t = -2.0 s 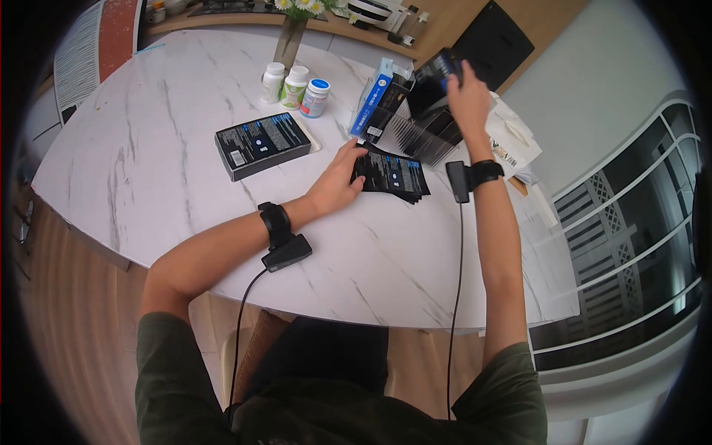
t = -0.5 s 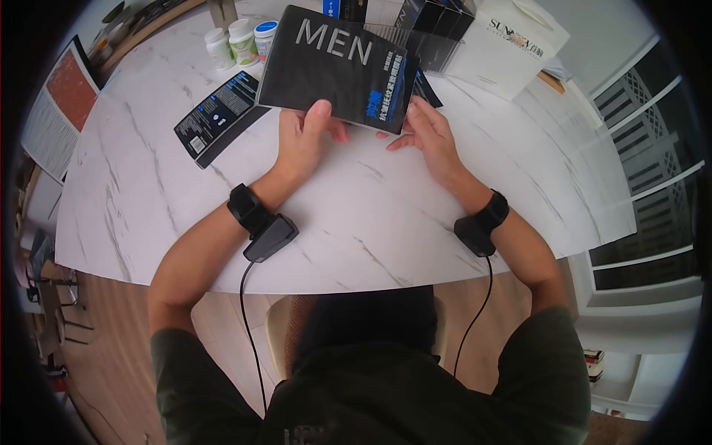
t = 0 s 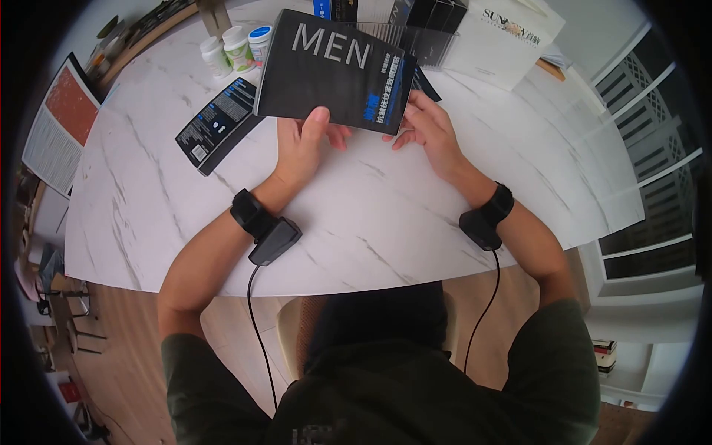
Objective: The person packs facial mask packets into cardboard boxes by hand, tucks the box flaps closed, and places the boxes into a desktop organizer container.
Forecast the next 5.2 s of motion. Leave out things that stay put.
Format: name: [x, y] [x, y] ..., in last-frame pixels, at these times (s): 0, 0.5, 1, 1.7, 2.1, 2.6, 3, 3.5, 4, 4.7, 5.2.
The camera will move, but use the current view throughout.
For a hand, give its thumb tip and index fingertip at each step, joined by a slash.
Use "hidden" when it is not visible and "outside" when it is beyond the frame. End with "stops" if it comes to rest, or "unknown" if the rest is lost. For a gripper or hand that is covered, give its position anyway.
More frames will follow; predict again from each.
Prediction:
black MEN mask box: [334, 72] [337, 77] [332, 74] [340, 83] [332, 74] [332, 74] [339, 79] [334, 88] [312, 88] [234, 107] [229, 106]
bunch of black mask packets: hidden hidden hidden hidden hidden hidden hidden [409, 113] [410, 103] [394, 75] [390, 82]
left hand: [325, 106]/[338, 104] [329, 109]/[341, 109] [318, 100]/[339, 127] [333, 115]/[340, 107] [325, 106]/[337, 117] [326, 112]/[335, 108] [329, 120]/[338, 105] [355, 135]/[358, 129] [354, 127]/[359, 127] [251, 83]/[296, 79] [250, 88]/[290, 84]
right hand: [410, 103]/[390, 99] [409, 112]/[390, 109] [417, 95]/[412, 85] [413, 93]/[379, 104] [414, 94]/[394, 95] [405, 103]/[392, 98] [401, 111]/[389, 116] [402, 108]/[388, 107] [412, 99]/[400, 95] [428, 87]/[420, 86] [427, 88]/[418, 93]

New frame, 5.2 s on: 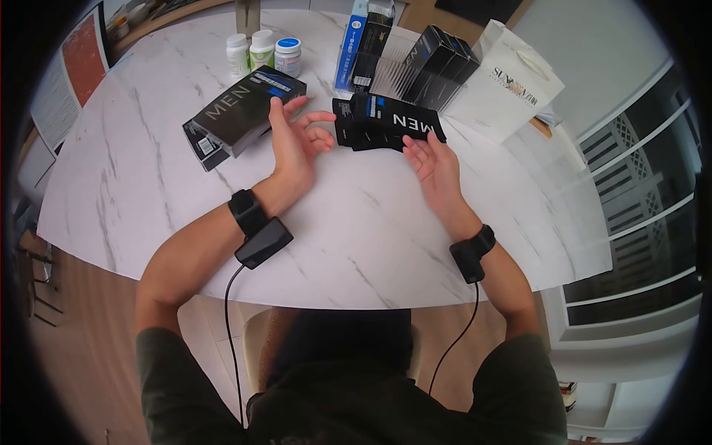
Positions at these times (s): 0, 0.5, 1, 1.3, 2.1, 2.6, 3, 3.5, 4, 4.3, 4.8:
black MEN mask box: [424, 60] [424, 60] [424, 60] [424, 60] [424, 60] [420, 59] [416, 58] [410, 55] [404, 50] [451, 6] [365, 102]
left hand: [276, 95]/[309, 101] [281, 97]/[295, 96] [302, 102]/[313, 101] [280, 99]/[292, 106] [312, 111]/[316, 105] [317, 113]/[324, 107] [323, 116]/[334, 115] [327, 115]/[338, 117] [329, 117]/[340, 119] [332, 119]/[343, 121] [372, 143]/[376, 157]
right hand: [432, 131]/[421, 134] [427, 136]/[421, 141] [400, 146]/[393, 157] [399, 148]/[391, 159] [403, 143]/[396, 147] [437, 37]/[448, 20] [422, 48]/[433, 31] [420, 49]/[426, 29] [420, 42]/[424, 24] [474, 14]/outside [416, 134]/[397, 127]

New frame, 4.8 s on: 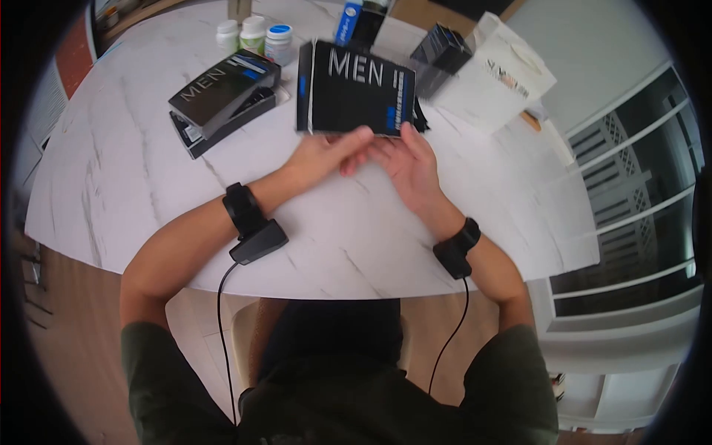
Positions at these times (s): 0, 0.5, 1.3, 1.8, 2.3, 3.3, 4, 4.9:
black MEN mask box: [356, 89] [348, 89] [334, 86] [338, 85] [338, 85] [344, 88] [346, 93] [345, 93]
left hand: [364, 130]/[366, 144] [362, 127]/[351, 156] [359, 124]/[355, 128] [358, 130]/[353, 127] [362, 127]/[355, 134] [362, 130]/[358, 137] [365, 137]/[359, 142] [366, 139]/[361, 143]
right hand: [408, 122]/[388, 114] [376, 149]/[362, 139] [392, 135]/[385, 119] [393, 140]/[395, 118] [394, 141]/[395, 120] [402, 137]/[396, 117] [399, 140]/[406, 115] [404, 137]/[401, 124]

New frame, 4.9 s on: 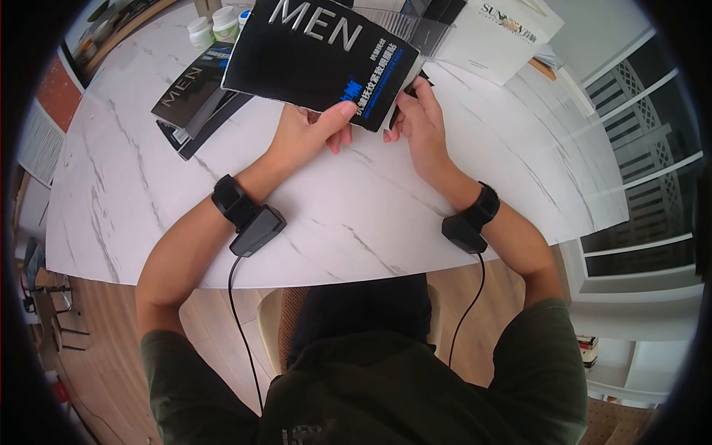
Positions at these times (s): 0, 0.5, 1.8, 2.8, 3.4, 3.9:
black MEN mask box: [323, 61] [317, 60] [305, 62] [205, 89] [196, 91] [187, 88]
bunch of black mask packets: hidden hidden [401, 88] [370, 61] stops
left hand: [354, 105]/[351, 111] [354, 108]/[347, 110] [366, 126]/[359, 113] [241, 66]/[282, 73] [234, 74]/[270, 80] [238, 71]/[278, 86]
right hand: [399, 97]/[395, 83] [407, 88]/[381, 82] [389, 96]/[382, 86] [416, 74]/[408, 79] [421, 77]/[428, 63] [415, 79]/[414, 66]

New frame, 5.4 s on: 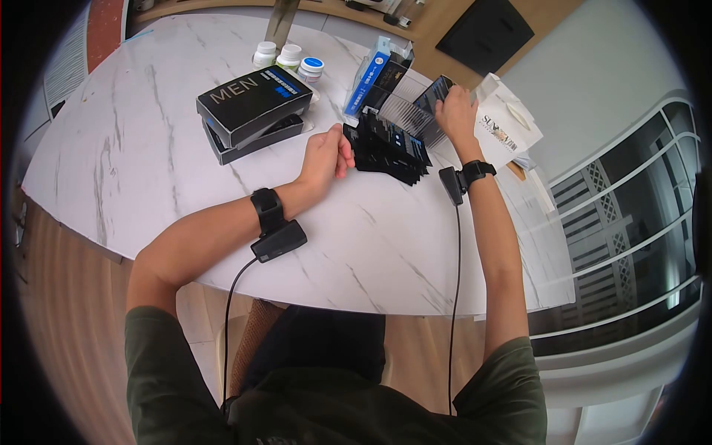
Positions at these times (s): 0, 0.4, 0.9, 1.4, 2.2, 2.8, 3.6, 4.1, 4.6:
black MEN mask box: [432, 100] [435, 87] [445, 106] [380, 130] [371, 127] [363, 120] [357, 123] [345, 119] [337, 107]
left hand: [337, 124]/[347, 154] [337, 124]/[346, 155] [373, 150]/[371, 174] [373, 148]/[372, 165] [369, 142]/[373, 164] [360, 135]/[369, 162] [363, 157]/[361, 151] [372, 165]/[371, 166] [374, 158]/[376, 162]
right hand: [440, 103]/[450, 91] [452, 82]/[458, 80] [493, 112]/[488, 108] [404, 174]/[397, 170] [394, 182]/[401, 167] [403, 177]/[395, 177] [410, 168]/[395, 158] [409, 169]/[403, 161] [417, 166]/[411, 165]

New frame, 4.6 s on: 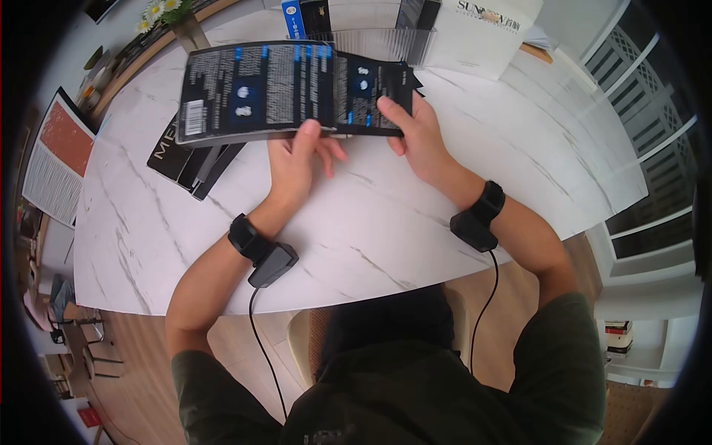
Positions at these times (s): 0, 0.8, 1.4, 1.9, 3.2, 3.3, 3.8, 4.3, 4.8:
black MEN mask box: [256, 91] [200, 118] [186, 123] stops
black MEN mask box: [416, 27] [416, 27] [416, 27] [416, 27] [402, 16] [401, 14] [395, 16] outside [310, 90]
bunch of black mask packets: [373, 97] [369, 73] stops
left hand: [318, 121]/[332, 121] [229, 107]/[264, 94] [221, 108]/[249, 91] [266, 102]/[301, 102] unknown
right hand: [384, 100]/[381, 101] [405, 84]/[396, 89] [405, 87]/[387, 94] [397, 82]/[384, 87] [405, 11]/outside [405, 12]/outside [402, 13]/outside outside [382, 104]/[378, 77]

